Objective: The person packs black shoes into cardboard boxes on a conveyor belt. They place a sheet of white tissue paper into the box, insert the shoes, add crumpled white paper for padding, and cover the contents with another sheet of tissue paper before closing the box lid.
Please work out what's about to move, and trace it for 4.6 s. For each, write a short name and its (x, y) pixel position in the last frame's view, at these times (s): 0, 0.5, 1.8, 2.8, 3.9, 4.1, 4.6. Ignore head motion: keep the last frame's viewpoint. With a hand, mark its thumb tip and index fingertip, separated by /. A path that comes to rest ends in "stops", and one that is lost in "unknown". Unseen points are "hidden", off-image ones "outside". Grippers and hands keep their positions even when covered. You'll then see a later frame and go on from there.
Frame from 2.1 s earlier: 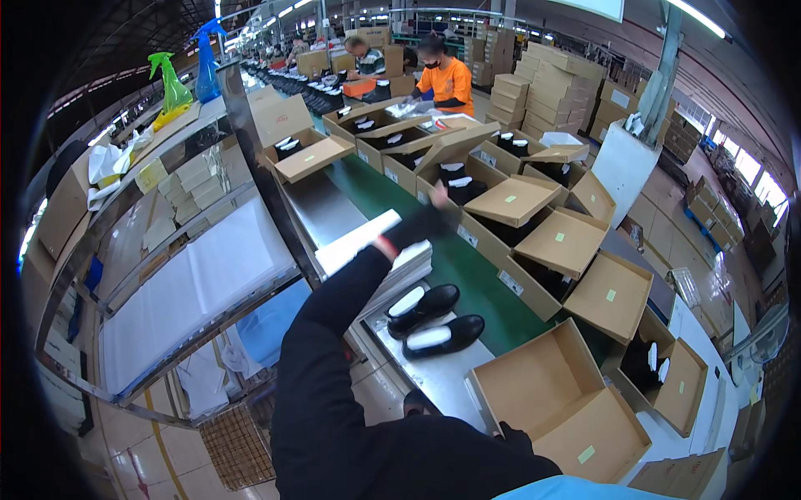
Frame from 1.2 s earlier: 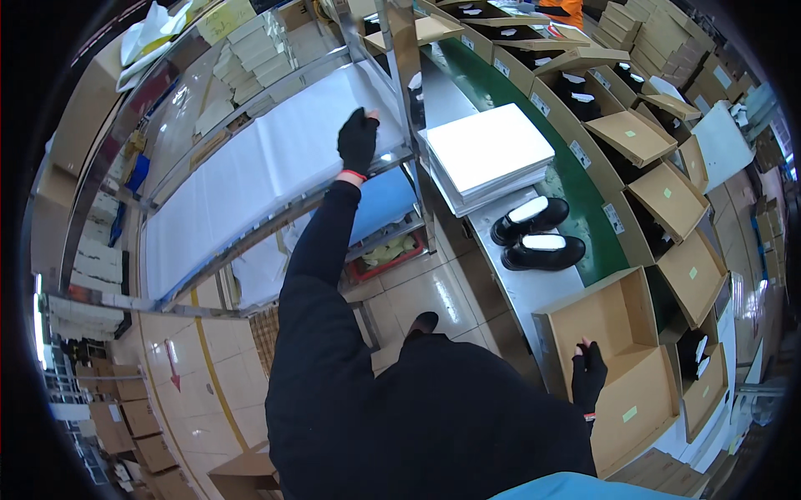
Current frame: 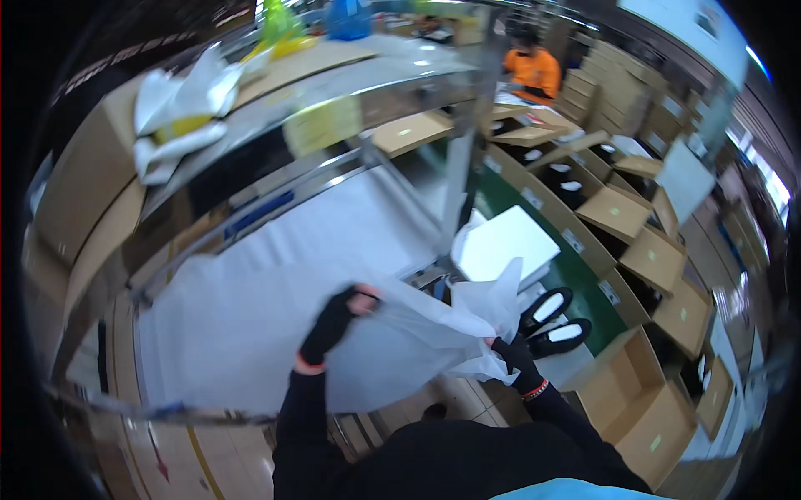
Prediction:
large white tissue paper sheet: (363, 331) (406, 340) (493, 339) (613, 423) (620, 408) (620, 405) (631, 408)
left hand: (367, 302)/(376, 297) (283, 299)/(271, 295) (345, 256)/(343, 248) (646, 335)/(650, 324) (613, 305)/(618, 286) (600, 371)/(607, 351) (582, 397)/(590, 376)
right hand: (490, 339)/(487, 334) (529, 361)/(537, 335) (659, 384)/(659, 377) unknown

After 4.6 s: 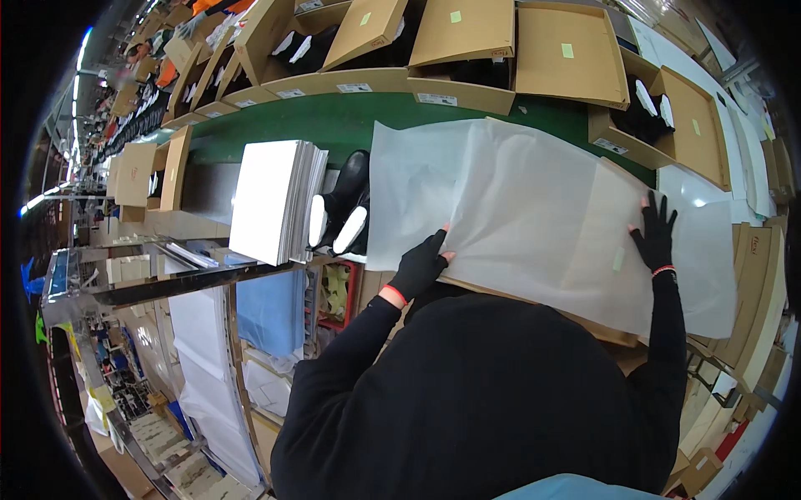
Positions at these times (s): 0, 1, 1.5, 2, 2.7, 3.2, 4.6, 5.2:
brown cardboard shoebox with hinged lid: (538, 219) (542, 202) (578, 225) (575, 229) (573, 235) (573, 235) (580, 251) (582, 249)
large white tissue paper sheet: (544, 219) (540, 212) (562, 236) (562, 235) (554, 223) (584, 245) stops
black ankle boot: (340, 200) (340, 200) (340, 200) (340, 200) (320, 202) (439, 217) (534, 208) (534, 208)
left hand: (451, 256)/(444, 223) (475, 248)/(466, 218) (479, 259)/(477, 222) (472, 273)/(462, 239) (299, 205)/(292, 203) (394, 158)/(407, 162) (414, 308)/(414, 293) (365, 341)/(361, 327)
right hand: (633, 228)/(645, 195) (525, 142)/(534, 104) (541, 232)/(548, 172) (535, 253)/(544, 191) (534, 261)/(543, 205) (464, 233)/(456, 207) (509, 306)/(512, 289) (566, 387)/(576, 378)

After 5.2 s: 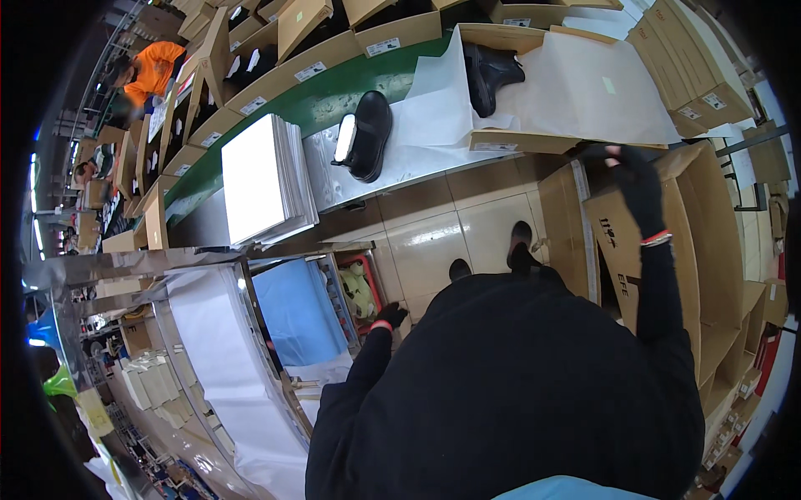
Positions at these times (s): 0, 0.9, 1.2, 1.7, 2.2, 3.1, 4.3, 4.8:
crumpled white paper wad: hidden hidden hidden hidden hidden hidden (637, 275) (665, 174)
crumpled white paper wad: hidden hidden hidden hidden hidden hidden (630, 262) (643, 140)
small crumpled white paper ball: hidden hidden hidden hidden hidden hidden (651, 244) (681, 116)
left hand: (409, 308)/(399, 299) (514, 285)/(503, 278) (498, 293)/(485, 286) (678, 213)/(680, 177) (669, 212)/(673, 193) (672, 209)/(674, 194) (658, 213)/(652, 205) (655, 179)/(626, 112)
right hand: (614, 162)/(614, 149) (628, 270)/(636, 257) (604, 270)/(616, 261) (631, 274)/(641, 269) (593, 252)/(605, 247) (595, 250)/(608, 244) (658, 253)/(653, 247) (681, 146)/(667, 120)

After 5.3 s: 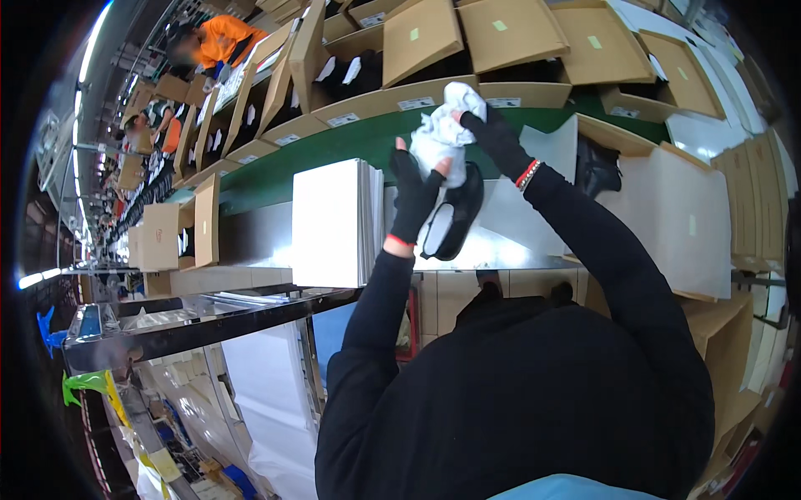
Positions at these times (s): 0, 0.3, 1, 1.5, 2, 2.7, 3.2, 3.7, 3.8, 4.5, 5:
large white tissue paper sheet: (645, 212) (645, 212) (645, 212) (645, 212) (630, 202) (644, 208) (643, 207) stops
black ankle boot: (597, 169) (597, 169) (594, 173) (565, 166) (570, 172) hidden hidden hidden hidden hidden hidden
crumpled white paper wad: (458, 106) (464, 135) (577, 237) (555, 243) (547, 242) hidden hidden hidden hidden hidden hidden
small crumpled white paper ball: (434, 125) (397, 115) stops
white rectangular divider sheet: (325, 222) (325, 222) (325, 222) (325, 222) (325, 222) (325, 222) (325, 222) (335, 222) (336, 225) (496, 134) (619, 189)
left hand: (448, 168)/(403, 141) (463, 183)/(426, 137) (580, 247)/(596, 217) (564, 229)/(565, 224) (508, 230)/(491, 213) (622, 263)/(621, 229) (590, 262)/(586, 245) (320, 221)/(294, 225) (316, 228)/(290, 233) (435, 149)/(434, 142) (589, 185)/(574, 153)
right hand: (461, 117)/(466, 106) (467, 131)/(456, 131) (606, 228)/(604, 175) (582, 186)/(577, 150) (587, 263)/(581, 237) (630, 199)/(642, 146) (611, 214)/(601, 168) (590, 240)/(587, 215) (584, 239)/(580, 212) (639, 224)/(647, 201) (676, 253)/(691, 237)

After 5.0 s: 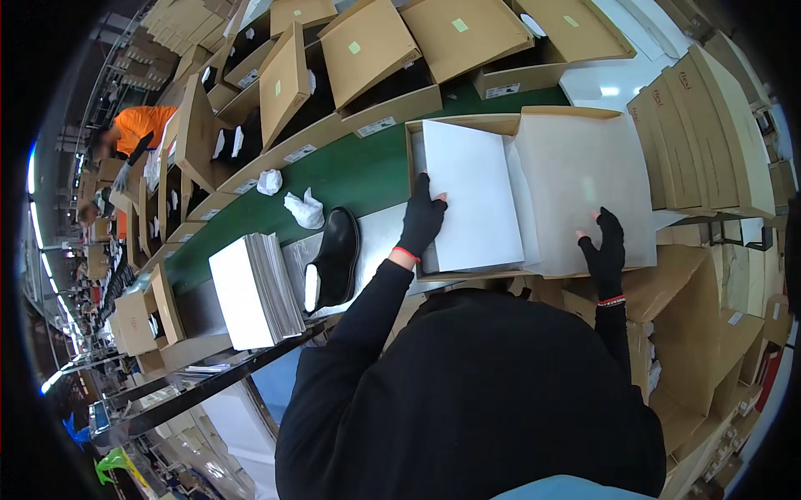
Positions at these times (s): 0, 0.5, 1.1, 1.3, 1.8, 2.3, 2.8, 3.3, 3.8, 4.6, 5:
brown cardboard shoebox with hinged lid: (519, 194) (517, 191) (478, 194) (472, 194) stops
large white tissue paper sheet: (544, 194) (544, 194) (544, 194) (544, 194) (544, 194) (544, 194) (544, 194) (544, 194) (510, 202) (411, 206) (429, 218)
black ankle boot: (332, 260) (335, 256) (361, 232) (426, 213) (438, 223) (438, 223) (438, 223) (438, 223) (438, 223) hidden hidden
crumpled white paper wad: (304, 209) (304, 209) (304, 209) (304, 209) (304, 209) (325, 192) (370, 259) (441, 168) (463, 150) hidden hidden
white rectangular divider sheet: (471, 196) (395, 180) (395, 180) (395, 180) (395, 180) (395, 180) (395, 180) (395, 180) (395, 180) hidden hidden
left hand: (448, 197)/(425, 168) (355, 254)/(332, 220) (345, 244)/(347, 217) (419, 227)/(413, 199) (345, 210)/(326, 197) (329, 200)/(312, 175) (380, 288)/(372, 233) (440, 189)/(423, 157) (456, 159)/(456, 143) (388, 297)/(388, 265) (393, 294)/(396, 290)
right hand: (581, 235)/(596, 211) (609, 211)/(639, 200) (594, 208)/(610, 202) (588, 202)/(603, 197) (622, 208)/(645, 198) (466, 242)/(470, 217) (394, 272)/(389, 238) (511, 222)/(514, 194) (565, 228)/(575, 220) (419, 274)/(413, 253) (386, 208)/(383, 180)

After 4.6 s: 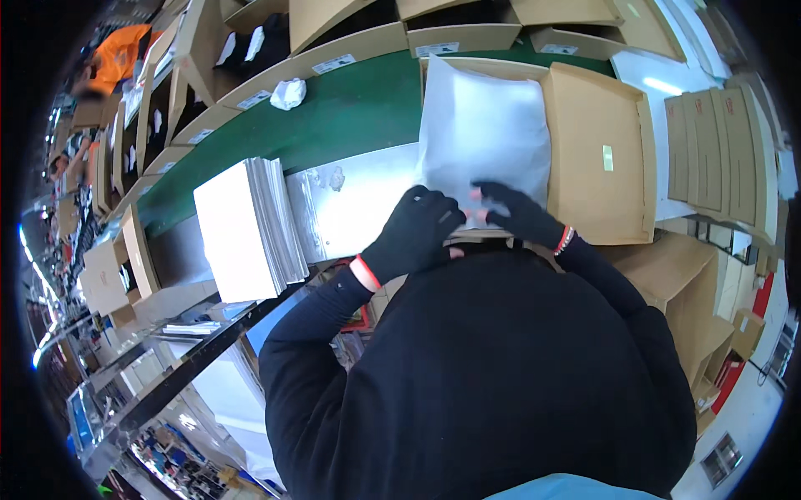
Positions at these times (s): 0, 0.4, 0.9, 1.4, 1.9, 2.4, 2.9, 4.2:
brown cardboard shoebox with hinged lid: (541, 150) (541, 150) (573, 159) (567, 148) (625, 147) (678, 142) (696, 129) (706, 132)
large white tissue paper sheet: (486, 140) (488, 157) (518, 153) hidden hidden hidden hidden hidden
brown cardboard shoebox with hinged lid: (511, 19) (511, 19) (511, 19) (511, 19) (511, 19) (511, 19) (511, 19) (555, 99)
pair of black ankle boots: (463, 15) (463, 15) (463, 15) (463, 15) (463, 15) (463, 15) (463, 15) (516, 94)
left hand: (450, 240)/(460, 203) (441, 236)/(444, 232) (457, 205)/(462, 205) (522, 168)/(502, 160) (590, 187)/(580, 170) (541, 150)/(536, 156) (484, 173)/(475, 172) (543, 120)/(499, 74)
right hand: (483, 216)/(476, 192) (437, 138)/(435, 107) (667, 191)/(677, 186) (588, 199)/(605, 179) (655, 190)/(678, 188) (629, 148)/(652, 131) (661, 127)/(680, 117) (522, 189)/(511, 172)

